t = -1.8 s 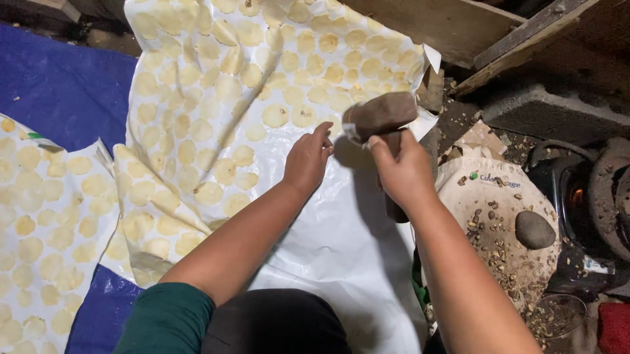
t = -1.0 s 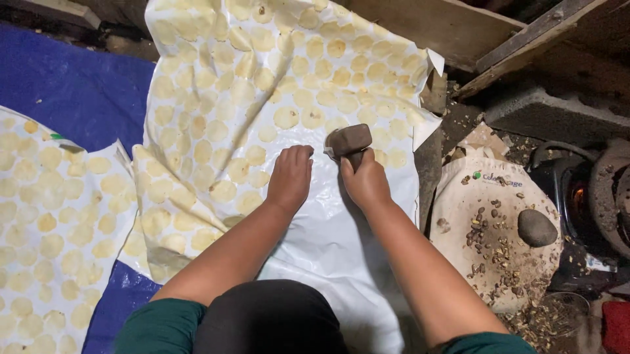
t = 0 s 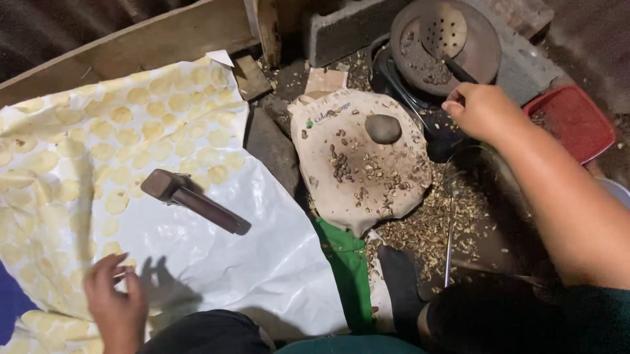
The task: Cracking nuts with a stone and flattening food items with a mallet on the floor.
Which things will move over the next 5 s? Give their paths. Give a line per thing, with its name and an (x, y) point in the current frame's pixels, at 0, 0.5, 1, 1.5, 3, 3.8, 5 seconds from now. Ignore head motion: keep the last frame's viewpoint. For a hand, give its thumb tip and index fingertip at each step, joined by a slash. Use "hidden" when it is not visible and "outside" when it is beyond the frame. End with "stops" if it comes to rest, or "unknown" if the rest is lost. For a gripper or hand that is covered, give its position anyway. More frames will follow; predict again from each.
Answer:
round grey stone: (383, 129) (383, 129) (375, 108) (385, 118) (358, 110) (347, 114) (345, 120)
left hand: (132, 269)/(125, 253) (291, 157)/(295, 150) (349, 156)/(341, 122) (341, 132)/(338, 127) (343, 130)/(336, 113) (333, 130)/(331, 120) (332, 131)/(331, 122)
right hand: (442, 111)/(453, 105) (360, 142)/(353, 132) (375, 129)/(369, 100) (380, 127)/(386, 111) (356, 113)/(359, 102) (350, 126)/(344, 108) (350, 126)/(346, 110)

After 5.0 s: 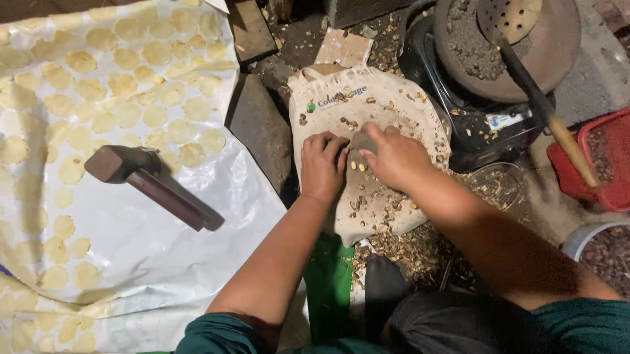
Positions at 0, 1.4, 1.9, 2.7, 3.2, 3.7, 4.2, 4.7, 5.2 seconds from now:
round grey stone: (363, 145) (354, 140) (374, 136) (364, 150) (354, 142) (361, 152) (360, 147) (366, 153) (368, 135)
left hand: (347, 150)/(347, 140) (341, 156)/(339, 145) (354, 158)/(343, 137) (345, 157)/(344, 150) (344, 156)/(338, 135) (343, 153)/(342, 148) (348, 161)/(344, 144) (350, 155)/(349, 151) (353, 161)/(349, 145)
right hand: (368, 152)/(368, 129) (359, 151)/(355, 129) (373, 151)/(370, 125) (361, 160)/(358, 140) (360, 154)/(360, 125) (362, 161)/(362, 140) (363, 161)/(360, 134) (373, 166)/(368, 142) (369, 150)/(371, 124)

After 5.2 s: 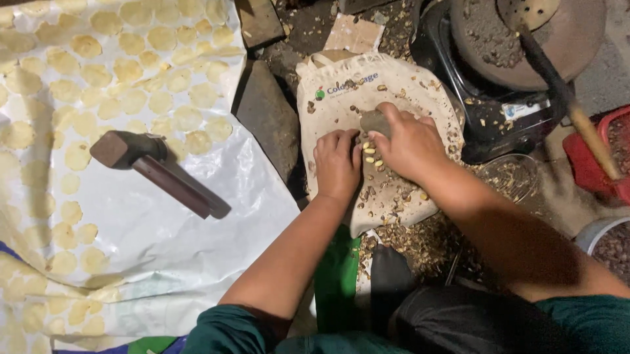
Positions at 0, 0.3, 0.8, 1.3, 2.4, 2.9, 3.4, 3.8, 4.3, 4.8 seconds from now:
round grey stone: (376, 124) (372, 140) (427, 134) stops
handful of pale nut kernels: (370, 154) (370, 154) (370, 154) (370, 154) (370, 154) (370, 154) (370, 154) (353, 201) (348, 208) (338, 217)
left hand: (360, 151)/(356, 134) (363, 155)/(356, 136) (371, 149)/(365, 145) (363, 201)/(359, 211) (370, 192)/(364, 190) (371, 194)/(363, 194) (360, 193)/(366, 191) (346, 186)/(359, 184) (346, 189)/(360, 195) (333, 189)/(347, 200)
right hand: (377, 139)/(379, 113) (375, 149)/(373, 125) (402, 161)/(400, 159) (391, 180)/(396, 170) (410, 184)/(408, 178) (403, 190)/(397, 182) (383, 181)/(382, 175) (383, 174)/(382, 167) (389, 163)/(384, 158) (380, 162)/(376, 157)

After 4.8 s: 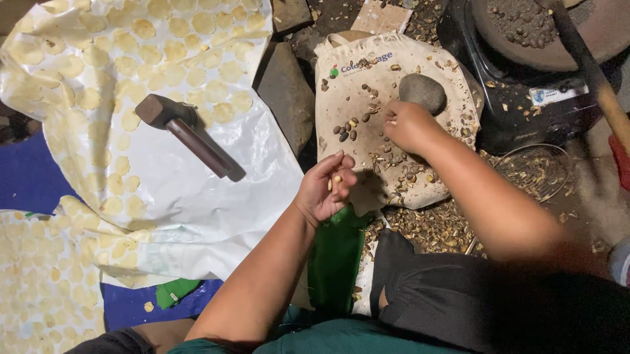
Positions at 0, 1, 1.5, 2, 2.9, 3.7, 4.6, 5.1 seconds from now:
brown mallet: (178, 128) (178, 128) (178, 128) (178, 128) (198, 141) (39, 70) (99, 98) (162, 106)
handful of pale nut kernels: (336, 180) (364, 157) (351, 157) (356, 157) hidden (144, 167) stops
left hand: (334, 153)/(345, 163) (353, 142)/(368, 139) (343, 137)/(362, 132) (348, 133)/(365, 127) (169, 158)/(167, 153) (192, 117)/(183, 116) (172, 127)/(157, 115) (160, 157)/(144, 150)
right hand: (385, 129)/(384, 124) (378, 155)/(369, 146) (398, 134)/(388, 115) (367, 149)/(359, 142) (197, 157)/(215, 138) (49, 103)/(61, 111) (96, 120)/(116, 117) (166, 127)/(186, 111)

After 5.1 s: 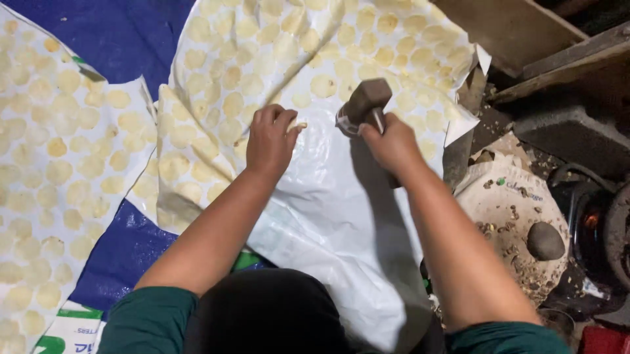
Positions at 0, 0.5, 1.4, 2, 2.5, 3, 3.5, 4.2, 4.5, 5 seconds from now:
brown mallet: (370, 118) (372, 103) (343, 114) (349, 109) (342, 118) (363, 177) (405, 117) (353, 102) (361, 106) (328, 122)
left hand: (301, 139)/(296, 122) (306, 130)/(303, 131) (260, 108)/(268, 98) (294, 113)/(295, 111) (233, 95)/(229, 99) (217, 96)/(208, 106) (324, 126)/(325, 123) (288, 134)/(290, 128) (300, 132)/(308, 113) (260, 133)/(265, 123)
right hand: (361, 136)/(380, 137) (364, 115)/(381, 117) (339, 133)/(360, 130) (341, 125)/(362, 125) (338, 135)/(355, 134) (360, 193)/(379, 185) (383, 134)/(401, 144) (344, 124)/(363, 127) (348, 120)/(363, 126) (319, 142)/(338, 142)

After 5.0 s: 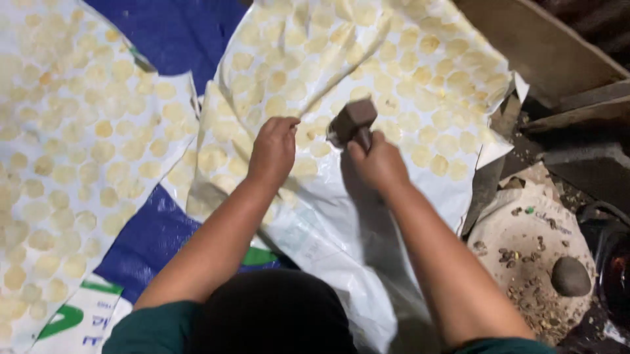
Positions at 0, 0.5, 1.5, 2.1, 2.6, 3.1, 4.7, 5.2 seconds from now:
brown mallet: (356, 129) (360, 130) (368, 163) (454, 152) (379, 141) (371, 127) (424, 183) (424, 183)
white plastic sheet with flattened chips: (340, 143) (340, 143) (340, 143) (340, 143) (339, 156) (339, 148) (395, 119) (395, 119)
slotted ladle with wooden handle: hidden hidden hidden hidden hidden hidden outside (622, 322)
left hand: (290, 135)/(296, 125) (313, 142)/(313, 134) (292, 155)/(294, 142) (350, 149)/(349, 142) (285, 138)/(285, 135) (303, 189)/(282, 192) (334, 156)/(351, 113) unknown
right hand: (346, 148)/(364, 150) (350, 144)/(368, 148) (364, 181)/(383, 179) (428, 167)/(437, 183) (374, 157)/(391, 160) (367, 148)/(384, 150) (448, 250)/(454, 237) (568, 332)/(590, 342)

